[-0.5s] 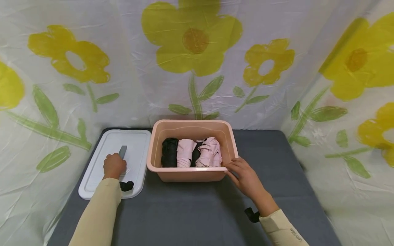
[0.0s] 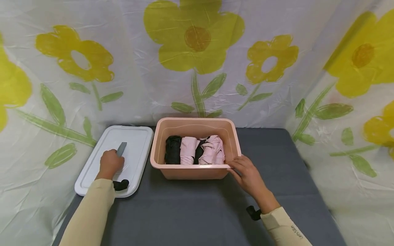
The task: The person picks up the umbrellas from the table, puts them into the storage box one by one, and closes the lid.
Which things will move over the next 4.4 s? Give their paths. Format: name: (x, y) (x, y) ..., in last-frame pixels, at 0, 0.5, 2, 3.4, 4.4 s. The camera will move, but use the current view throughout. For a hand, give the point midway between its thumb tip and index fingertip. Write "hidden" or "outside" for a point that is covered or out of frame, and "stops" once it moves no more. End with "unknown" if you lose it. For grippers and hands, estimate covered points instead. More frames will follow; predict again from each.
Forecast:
white storage box lid with gray handle: (117, 159) (109, 154) (121, 141) (147, 140) (165, 140)
left hand: (116, 157) (107, 150) (115, 141) (143, 138) (161, 138)

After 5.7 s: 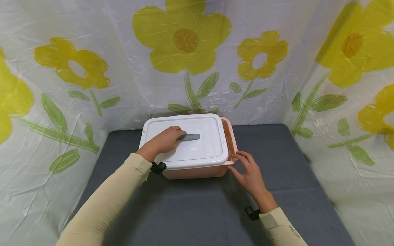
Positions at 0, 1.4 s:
white storage box lid with gray handle: (183, 139) (193, 139)
left hand: (180, 137) (191, 137)

